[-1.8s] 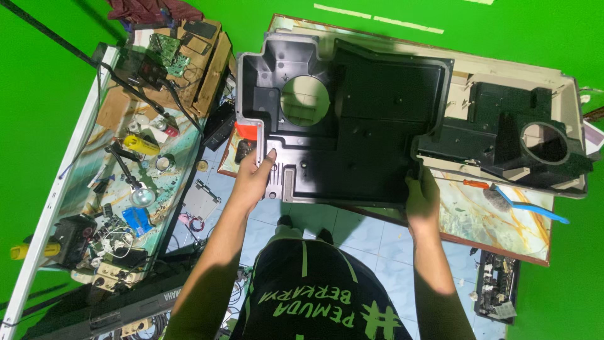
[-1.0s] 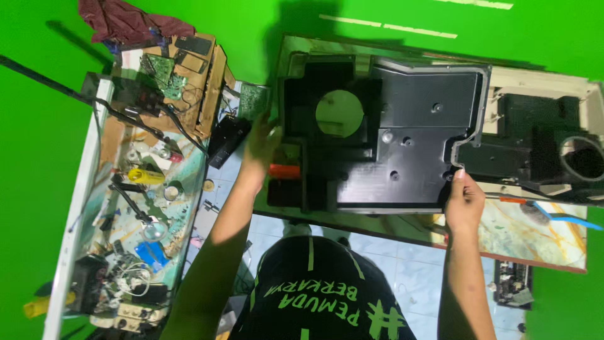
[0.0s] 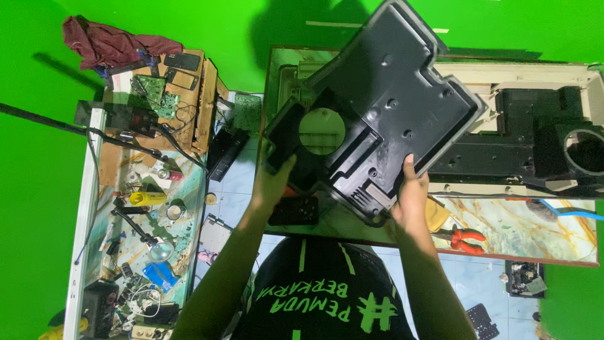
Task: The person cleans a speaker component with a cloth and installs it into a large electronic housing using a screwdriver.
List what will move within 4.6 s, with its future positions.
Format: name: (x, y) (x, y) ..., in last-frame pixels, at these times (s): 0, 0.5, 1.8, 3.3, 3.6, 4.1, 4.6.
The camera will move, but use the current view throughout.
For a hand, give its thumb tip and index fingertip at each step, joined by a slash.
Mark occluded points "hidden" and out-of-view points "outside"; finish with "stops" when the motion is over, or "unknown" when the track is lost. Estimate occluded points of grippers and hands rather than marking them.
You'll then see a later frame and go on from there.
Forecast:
black plastic speaker enclosure: (373, 123) (369, 125) (349, 111) (355, 126) (351, 121) (344, 117) (337, 118)
left hand: (293, 159)/(278, 140) (293, 165)/(285, 133) (308, 174)/(301, 159) (298, 165)/(300, 155) (298, 172)/(303, 163) (302, 176)/(305, 164) (258, 159)/(253, 146)
right hand: (410, 158)/(404, 152) (416, 145)/(411, 144) (391, 174)/(424, 170) (413, 175)/(410, 169) (434, 153)/(422, 148) (416, 166)/(415, 161) (410, 159)/(415, 156)

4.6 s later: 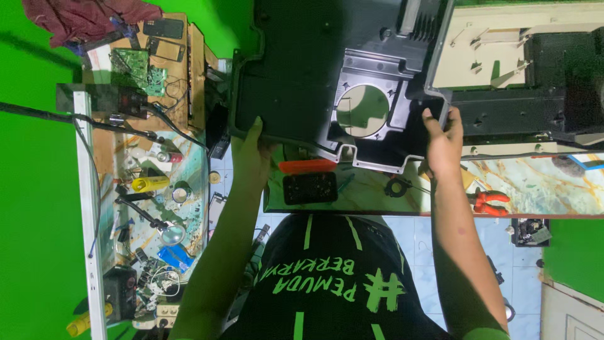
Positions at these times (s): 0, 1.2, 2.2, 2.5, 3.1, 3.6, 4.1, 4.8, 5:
black plastic speaker enclosure: (342, 71) (302, 63) (348, 74) (353, 80) (344, 83) stops
left hand: (258, 124)/(251, 110) (323, 150)/(302, 125) (286, 124)/(280, 103) (289, 122)/(285, 103) (286, 122)/(282, 104) (285, 122)/(280, 105) (284, 116)/(277, 103) (283, 115)/(278, 104) (285, 114)/(280, 110)
right hand: (426, 112)/(431, 108) (367, 126)/(384, 99) (343, 148)/(351, 147) (359, 155)/(373, 156) (367, 152)/(365, 140) (366, 151)/(363, 140) (366, 154)/(360, 142) (363, 151)/(359, 139) (384, 133)/(394, 117)

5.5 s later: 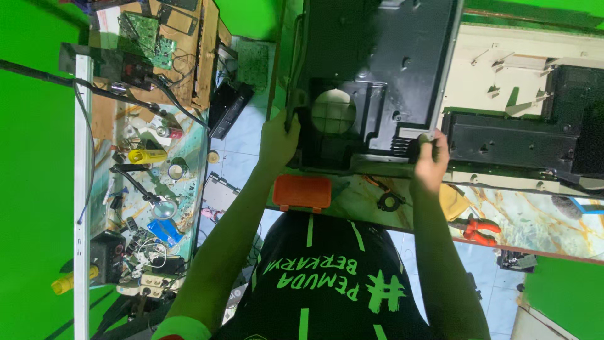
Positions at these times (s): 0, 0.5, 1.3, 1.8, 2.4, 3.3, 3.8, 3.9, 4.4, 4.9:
black plastic speaker enclosure: (370, 80) (392, 87) (392, 91) (423, 79) (351, 130) (332, 110) (359, 115) (365, 116) (366, 118) (348, 87)
left hand: (297, 117)/(293, 117) (302, 128)/(295, 109) (303, 140)/(303, 109) (308, 137)/(292, 102) (227, 115)/(291, 103) (289, 152)/(292, 134) (239, 134)/(266, 131) (248, 137)/(272, 134) (308, 153)/(309, 135) (326, 143)/(320, 124)
right hand: (425, 140)/(424, 132) (455, 131)/(436, 146) (456, 128)/(439, 129) (477, 129)/(459, 135) (434, 169)/(437, 157) (398, 158)/(391, 146) (438, 155)/(440, 124) (439, 152)/(443, 120) (443, 130)/(446, 101) (419, 142)/(391, 143)

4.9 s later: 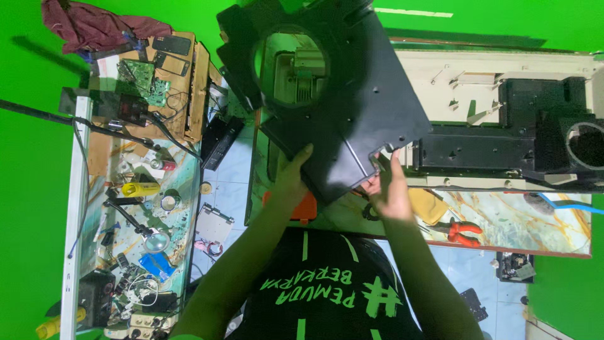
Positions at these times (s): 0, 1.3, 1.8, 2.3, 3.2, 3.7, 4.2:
black plastic speaker enclosure: (328, 99) (355, 104) (339, 101) (341, 103) (337, 117) (345, 115) (345, 115)
left hand: (311, 149)/(305, 133) (274, 131)/(262, 113) (266, 123)/(258, 106) (274, 133)/(261, 117) (275, 138)/(267, 126) (285, 148)/(281, 155) (326, 177)/(322, 178)
right hand: (396, 145)/(373, 149) (418, 86)/(424, 93) (395, 89)/(410, 88) (392, 88)/(417, 83) (365, 124)/(396, 116) (367, 152)/(368, 158) (399, 212)/(399, 207)

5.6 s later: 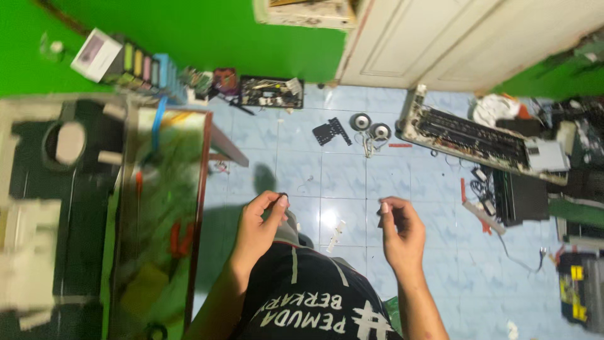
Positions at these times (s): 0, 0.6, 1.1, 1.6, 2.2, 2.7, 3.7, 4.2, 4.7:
round speaker with white cone: (361, 122) (361, 122) (361, 122) (361, 122) (361, 122) (398, 177) (378, 185) (356, 161) (330, 141)
round speaker with white cone: (380, 131) (380, 131) (380, 131) (380, 131) (380, 131) (380, 131) (385, 185) hidden hidden
left hand: (285, 200)/(285, 202) (345, 142)/(343, 149) (360, 133)/(362, 132) (373, 157)/(372, 156) (405, 160)/(399, 146) (409, 156)/(403, 151) (393, 158)/(391, 157) (368, 134)/(368, 131) (338, 107)/(341, 107)
right hand: (381, 206)/(380, 203) (438, 170)/(436, 166) (437, 167)/(436, 164) (424, 186)/(424, 185) (418, 176)/(428, 173) (420, 170)/(424, 171) (408, 170)/(409, 169) (390, 146)/(391, 136) (363, 127)/(364, 116)

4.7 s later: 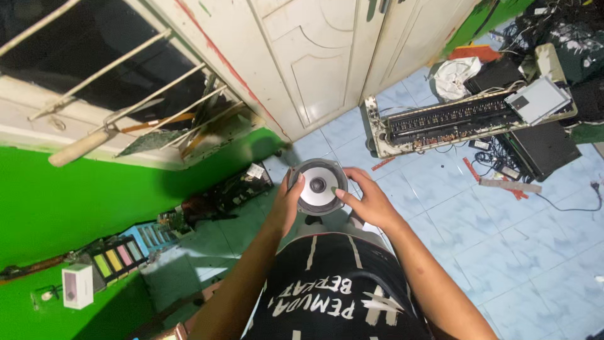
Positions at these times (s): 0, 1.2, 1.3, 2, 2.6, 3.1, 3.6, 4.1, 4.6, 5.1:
round speaker with white cone: (318, 186) (324, 220) (317, 242) outside outside outside outside outside outside outside
round speaker with white cone: hidden (319, 186) (314, 201) outside outside outside outside outside outside outside
left hand: (303, 178)/(310, 171) (282, 202)/(310, 189) (277, 211)/(305, 196) outside/(242, 317) outside outside outside outside outside outside
right hand: (340, 195)/(341, 176) (332, 209)/(332, 170) (326, 221)/(324, 181) outside/(247, 331) outside outside outside outside outside outside

